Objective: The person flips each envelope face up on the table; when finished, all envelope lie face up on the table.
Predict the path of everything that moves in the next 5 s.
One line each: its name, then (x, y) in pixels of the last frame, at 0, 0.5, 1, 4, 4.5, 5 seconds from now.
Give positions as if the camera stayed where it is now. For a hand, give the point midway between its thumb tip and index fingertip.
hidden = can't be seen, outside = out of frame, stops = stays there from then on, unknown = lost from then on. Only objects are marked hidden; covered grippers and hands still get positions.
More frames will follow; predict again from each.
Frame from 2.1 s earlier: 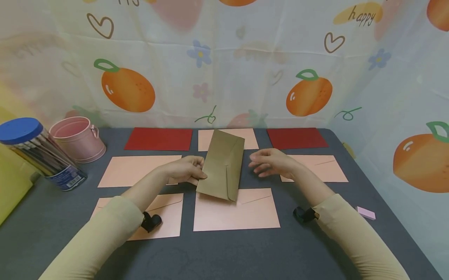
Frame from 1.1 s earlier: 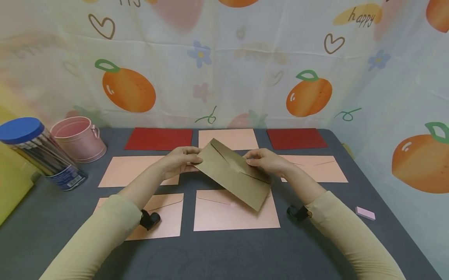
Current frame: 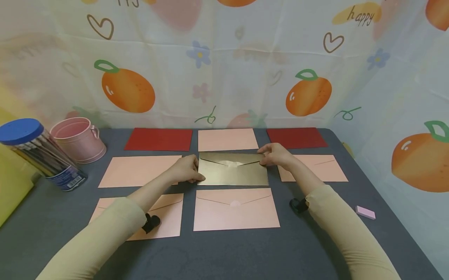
pink envelope: (140, 171) (140, 171) (140, 171) (149, 160) (153, 151) (158, 149)
left hand: (198, 174) (197, 173) (197, 173) (117, 153) (114, 148) (118, 151)
right hand: (254, 158) (253, 159) (251, 161) (182, 161) (189, 150) (191, 149)

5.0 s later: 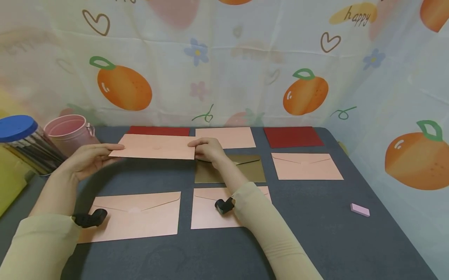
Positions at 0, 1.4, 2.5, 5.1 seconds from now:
pink envelope: (156, 147) (164, 172) (169, 167) (146, 171)
left hand: (115, 149) (141, 169) (138, 148) (119, 164)
right hand: (189, 148) (193, 147) (181, 159) (183, 152)

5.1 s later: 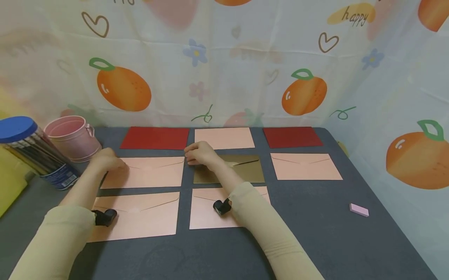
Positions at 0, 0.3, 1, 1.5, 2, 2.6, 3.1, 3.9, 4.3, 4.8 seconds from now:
red envelope: (292, 137) (292, 137) (292, 137) (292, 137) (292, 137) (294, 137) (297, 138) (302, 142) (304, 154) (303, 159)
left hand: (118, 165) (141, 143) (252, 140) (268, 139) (273, 142) (271, 141) (271, 145) (270, 132) (274, 143) (279, 156)
right hand: (182, 152) (205, 142) (286, 130) (315, 133) (318, 139) (319, 142) (323, 142) (325, 127) (320, 132) (312, 130)

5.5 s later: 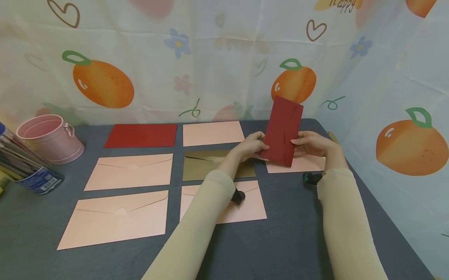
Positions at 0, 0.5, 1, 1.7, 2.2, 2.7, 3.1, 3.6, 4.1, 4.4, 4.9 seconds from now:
red envelope: (283, 131) (282, 140) (273, 130) (283, 129) (283, 129) stops
left hand: (265, 144) (255, 128) (248, 130) (253, 136) (259, 139) unknown
right hand: (283, 140) (287, 138) (293, 137) (305, 133) (308, 132) (309, 135) (310, 135) (304, 124) (262, 115) (243, 120) (237, 130)

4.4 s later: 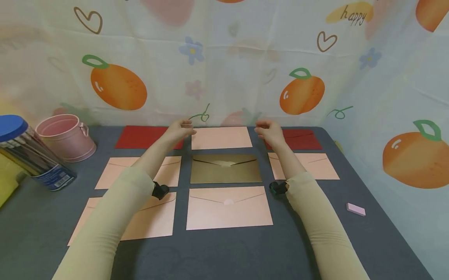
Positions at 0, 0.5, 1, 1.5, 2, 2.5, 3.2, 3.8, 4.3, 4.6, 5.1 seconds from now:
pink envelope: (221, 138) (221, 138) (221, 138) (222, 137) (223, 133) (224, 132) (228, 147) (226, 160) (225, 143) (225, 147) (227, 146)
left hand: (190, 126) (189, 137) (189, 138) (188, 139) (190, 133) (190, 129) (198, 143) (209, 153) (206, 147) (209, 147) (197, 136)
right hand: (252, 126) (245, 135) (244, 138) (247, 140) (248, 132) (251, 123) (249, 129) (240, 132) (233, 149) (231, 149) (237, 140)

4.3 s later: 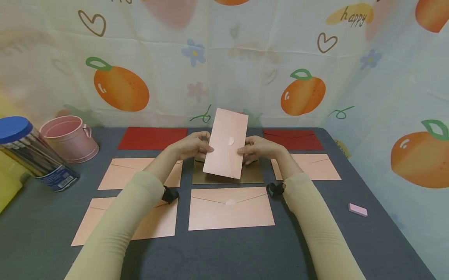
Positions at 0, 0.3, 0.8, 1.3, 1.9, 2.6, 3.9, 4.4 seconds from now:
pink envelope: (227, 144) (227, 148) (229, 147) (223, 134) (224, 136) (224, 140) stops
left hand: (208, 148) (211, 147) (199, 137) (195, 134) (194, 142) (192, 146) (130, 133) (124, 138)
right hand: (235, 149) (233, 149) (239, 140) (249, 137) (250, 138) (248, 143) (212, 133) (180, 141)

